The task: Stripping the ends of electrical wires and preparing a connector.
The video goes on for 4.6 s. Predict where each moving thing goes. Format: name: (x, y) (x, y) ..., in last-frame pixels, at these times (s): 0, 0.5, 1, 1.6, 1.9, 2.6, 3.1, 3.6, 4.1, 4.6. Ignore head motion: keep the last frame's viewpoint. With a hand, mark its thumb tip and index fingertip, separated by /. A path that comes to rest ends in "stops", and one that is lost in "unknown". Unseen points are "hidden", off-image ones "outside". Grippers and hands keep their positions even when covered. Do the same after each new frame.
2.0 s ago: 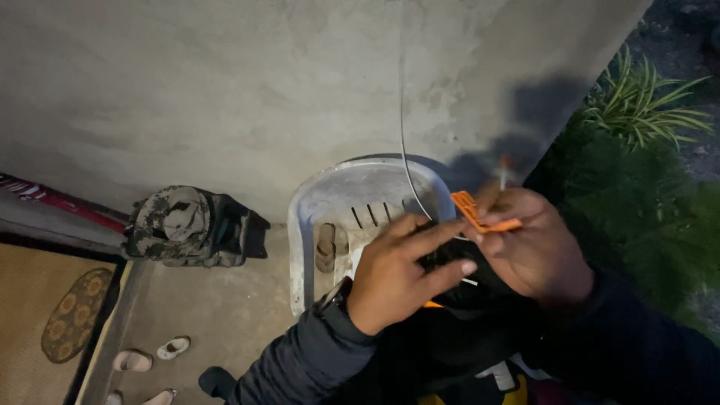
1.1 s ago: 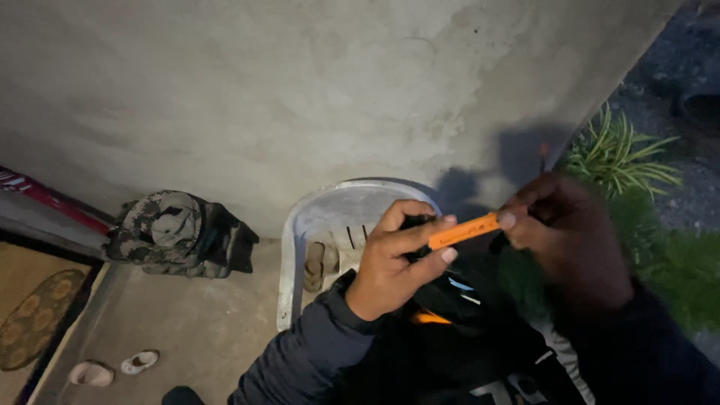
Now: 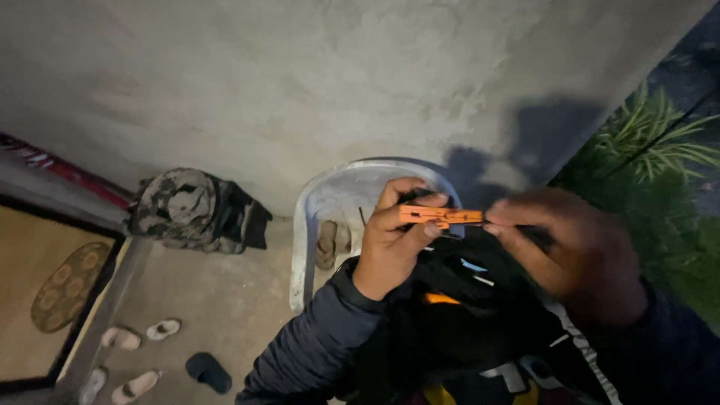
orange plastic wire guide: (441, 216) (437, 222) (431, 218) (431, 226) (432, 228) (442, 230) (443, 225) (497, 217) (498, 210) (505, 158)
black fiber cleaver tool: (425, 198) (427, 201) (421, 205) (414, 210) (415, 210) (423, 215) (430, 234) (439, 260) (436, 204) (452, 219)
thin black cable with orange clip: (477, 220) (455, 224) (450, 221) hidden hidden hidden hidden hidden hidden hidden
left hand: (440, 225)/(443, 204) (445, 237)/(447, 208) (436, 228)/(443, 208) (436, 230)/(445, 209) (441, 232)/(448, 205) (448, 234)/(458, 207) (445, 230)/(454, 208) (385, 280)/(372, 224) (456, 244)/(405, 165) (455, 258)/(449, 188)
right hand: (497, 236)/(498, 218) (474, 245)/(470, 230) (470, 245)/(461, 228) (449, 235)/(441, 212) (448, 239)/(438, 221) (458, 238)/(451, 219) (463, 235)/(456, 222) (472, 263)/(451, 203) (468, 239)/(477, 175) (477, 182)/(469, 145)

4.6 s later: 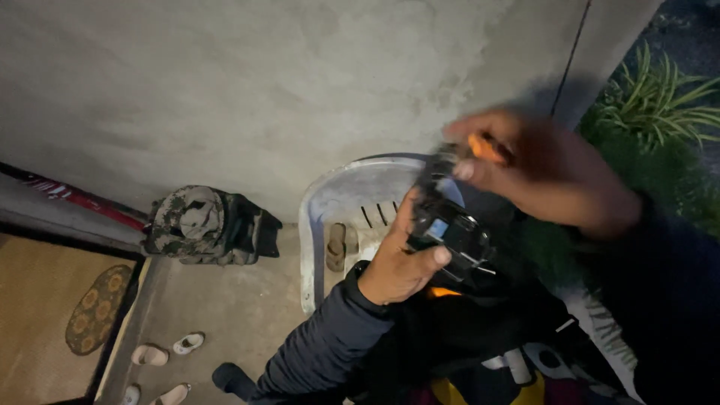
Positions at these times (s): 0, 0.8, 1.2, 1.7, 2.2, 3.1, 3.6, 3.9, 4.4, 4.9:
orange plastic wire guide: (486, 149) (419, 189) (437, 175) (428, 192) (441, 242) (420, 262) (422, 268) (424, 268) (429, 273) (428, 275)
black fiber cleaver tool: (441, 214) (363, 180) (392, 176) (383, 173) (411, 196) (380, 205) (384, 211) (386, 212) (393, 204) (395, 206)
thin black cable with orange clip: hidden (439, 196) (455, 189) (449, 205) (447, 282) (424, 291) (425, 298) stops
left hand: (448, 252)/(437, 184) (395, 187)/(322, 136) (433, 209)/(357, 118) (416, 183)/(375, 124) (440, 210)/(409, 141) (409, 213)/(388, 166) (413, 221)/(381, 166) (417, 221)/(386, 168) (425, 218)/(385, 170) (426, 220)/(392, 175)
right hand: (460, 175)/(451, 140) (448, 207)/(451, 188) (462, 203)/(471, 187) (448, 212)/(461, 198) (566, 152)/(547, 114) (504, 186)/(464, 170) (504, 198)/(469, 189) (504, 219)/(453, 212) (510, 211)/(445, 207) (516, 208)/(469, 200)

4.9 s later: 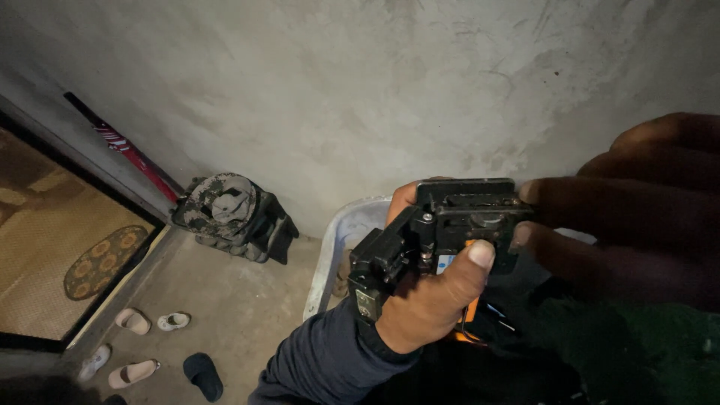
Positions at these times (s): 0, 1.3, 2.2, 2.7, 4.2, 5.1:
orange plastic wire guide: (470, 299) (471, 300) (472, 288) (469, 290) (519, 215) (561, 373)
black fiber cleaver tool: (454, 232) (457, 233) (454, 240) (450, 240) (423, 224) (513, 346)
left hand: (485, 250)/(460, 205) (487, 249)/(458, 198) (484, 264)/(458, 213) (483, 264)/(454, 214) (430, 242)/(402, 182) (462, 307)/(484, 276)
right hand: (562, 269)/(524, 246) (559, 268)/(511, 244) (572, 279)/(544, 248) (566, 285)/(539, 255) (504, 236)/(497, 222) (524, 393)/(508, 326)

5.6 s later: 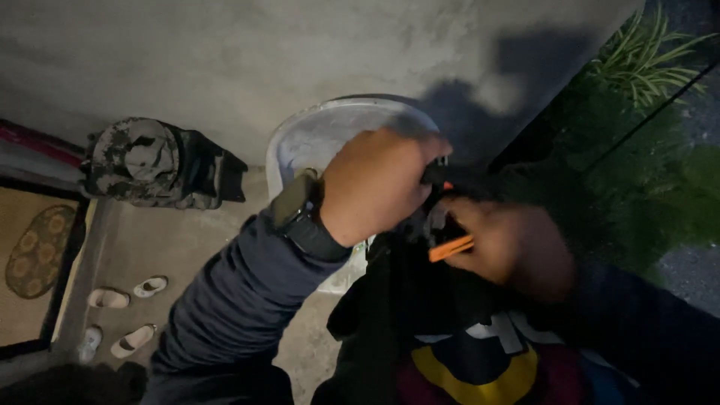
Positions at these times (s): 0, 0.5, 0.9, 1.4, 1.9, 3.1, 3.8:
orange plastic wire guide: (452, 249) (481, 193) (433, 193) (361, 130) (353, 156) (355, 168) (389, 159)
black fiber cleaver tool: (441, 220) (448, 242) stops
thin black cable with orange clip: hidden hidden (460, 190) (500, 156) (481, 163) (478, 170) (539, 147)
left hand: (426, 184)/(446, 152) (450, 231)/(459, 167) (444, 199)/(447, 183) (385, 144)/(386, 135) (451, 164)/(388, 158) (435, 170)/(379, 172) (387, 186)/(403, 169)
right hand: (452, 266)/(442, 203) (496, 221)/(485, 176) (474, 209)/(476, 189) (509, 194)/(525, 171) (494, 192)/(513, 177) (494, 199)/(512, 185) (558, 184)/(554, 164)

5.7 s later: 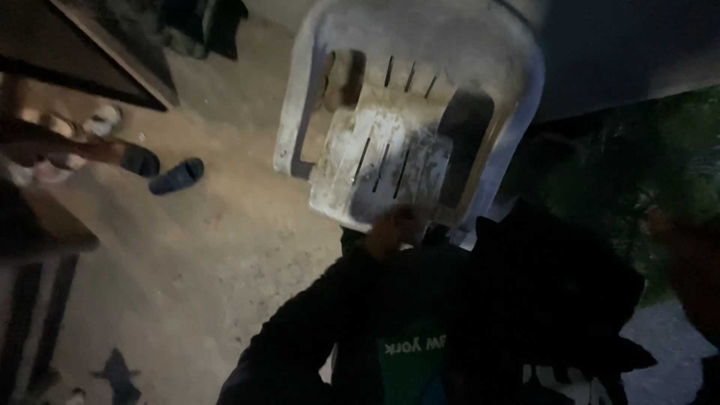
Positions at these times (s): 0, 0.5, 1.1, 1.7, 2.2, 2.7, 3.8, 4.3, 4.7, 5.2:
thin black cable with orange clip: hidden hidden (707, 144) outside outside outside outside outside (583, 336) (559, 351)
green, white and orange connector: hidden hidden (519, 155) outside outside outside outside outside (599, 393) outside
small clear plastic packet: (362, 178) (361, 172) (564, 146) (670, 181) (480, 132) hidden hidden hidden hidden hidden
left hand: (418, 236)/(418, 215) (358, 194)/(355, 197) (497, 173)/(501, 156) (558, 167)/(562, 132) (448, 128)/(450, 115) outside outside outside outside outside

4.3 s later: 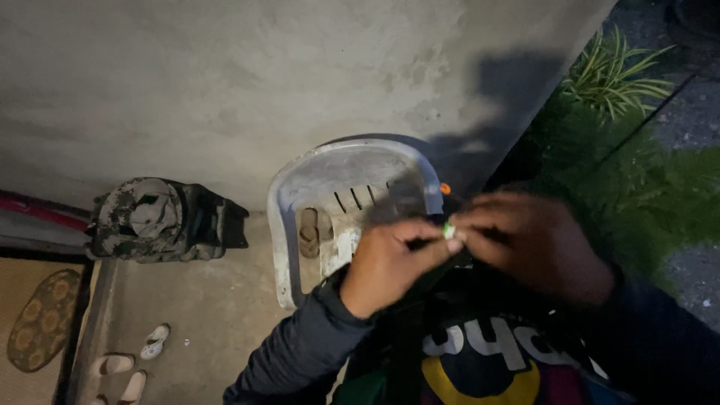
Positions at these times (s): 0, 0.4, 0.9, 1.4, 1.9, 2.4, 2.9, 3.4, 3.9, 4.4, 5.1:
thin black cable with orange clip: (457, 197) (448, 304) (448, 323) (449, 331) (449, 336) (451, 336) (487, 297) (471, 247) (455, 230) (424, 224) (424, 203)
green, white and orange connector: (449, 231) (461, 331) (468, 344) (474, 347) (478, 347) (482, 358) (485, 372) (473, 278) (432, 248) (394, 239) (328, 201)
left hand: (455, 251)/(454, 240) (471, 343)/(460, 329) (460, 352)/(451, 347) (468, 363)/(461, 349) (473, 359)/(457, 357) (477, 364)/(458, 364) (474, 367)/(479, 361) (442, 271)/(461, 257) (424, 254)/(430, 231) (395, 247)/(396, 222) (312, 208)/(319, 178)
right hand: (465, 242)/(458, 225) (473, 344)/(468, 325) (479, 355)/(478, 345) (484, 372)/(485, 349) (489, 376)/(486, 350) (490, 379)/(491, 360) (541, 350)/(526, 311) (488, 313)/(484, 266) (462, 272)/(449, 244) (441, 258)/(434, 239) (449, 226)/(444, 196)

